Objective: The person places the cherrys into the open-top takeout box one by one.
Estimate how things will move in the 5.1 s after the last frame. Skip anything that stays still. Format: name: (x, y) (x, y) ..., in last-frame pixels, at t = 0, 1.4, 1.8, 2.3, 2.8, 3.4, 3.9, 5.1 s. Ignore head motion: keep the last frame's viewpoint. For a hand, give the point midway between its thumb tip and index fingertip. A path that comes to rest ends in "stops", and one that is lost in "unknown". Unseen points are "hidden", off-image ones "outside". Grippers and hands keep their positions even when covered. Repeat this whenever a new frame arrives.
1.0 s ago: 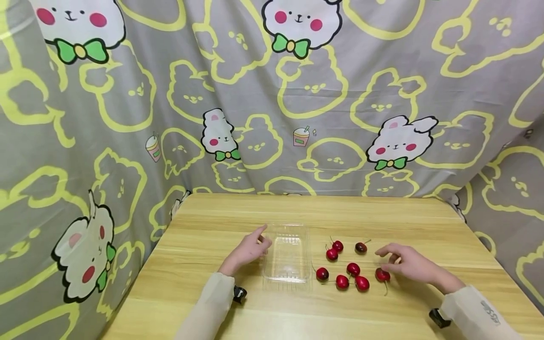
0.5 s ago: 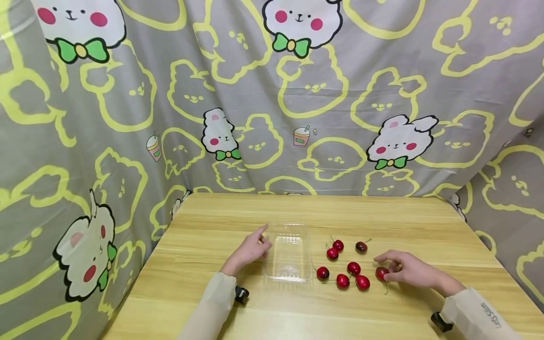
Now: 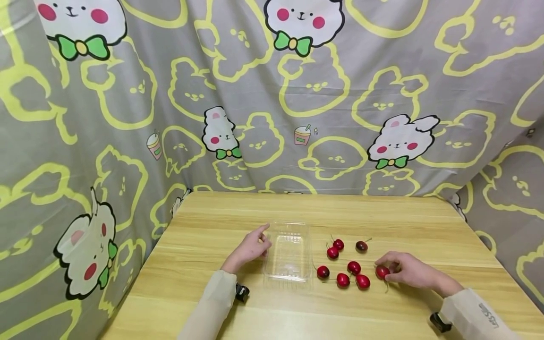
red cherry: (382, 273) (349, 247) (326, 247) (305, 249) (297, 252) (293, 255) (292, 254) (287, 247)
right hand: (382, 274) (348, 249) (323, 249) (302, 251) (295, 254) (290, 258) (291, 257) (289, 251)

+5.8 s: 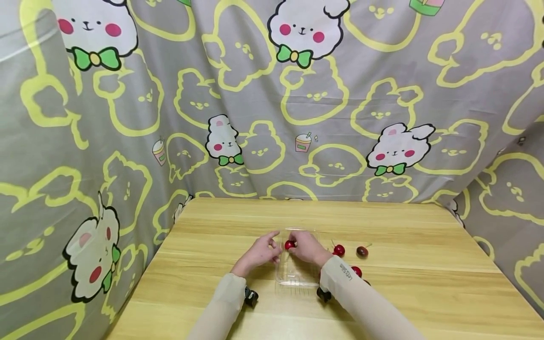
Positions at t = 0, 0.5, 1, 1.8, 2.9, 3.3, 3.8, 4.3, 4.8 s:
right hand: (289, 249) (290, 245) (290, 244) (290, 244) (288, 244) (290, 240) (302, 236) (330, 234) (355, 252)

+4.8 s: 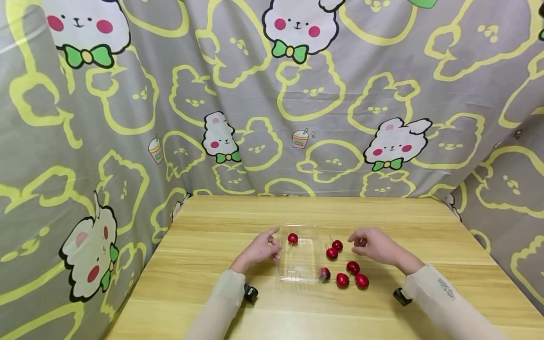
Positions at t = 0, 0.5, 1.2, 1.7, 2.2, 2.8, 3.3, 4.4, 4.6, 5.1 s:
red cherry: (362, 281) (361, 282) (367, 284) (365, 264) (353, 246) (333, 246) (312, 247) (299, 245) stops
right hand: (352, 247) (362, 282) (364, 289) (363, 267) (350, 249) (329, 249) (310, 250) (298, 248) stops

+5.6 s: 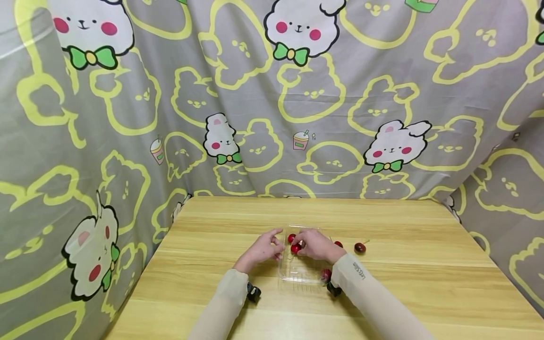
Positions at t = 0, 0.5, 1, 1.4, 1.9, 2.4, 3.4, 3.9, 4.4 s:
right hand: (295, 253) (295, 250) (294, 251) (293, 251) (293, 251) (301, 247) (356, 239) (362, 248) (360, 251)

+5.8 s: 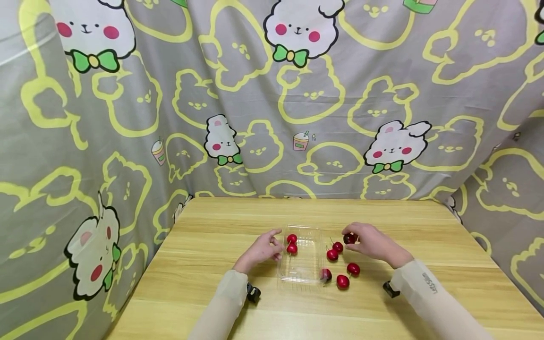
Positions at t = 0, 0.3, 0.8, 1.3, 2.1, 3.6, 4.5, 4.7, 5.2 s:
dark red cherry: (349, 239) (344, 237) (336, 236) (325, 239) (309, 244) (297, 253) (293, 257) stops
right hand: (346, 244) (341, 242) (335, 240) (323, 242) (307, 246) (295, 256) (293, 261) stops

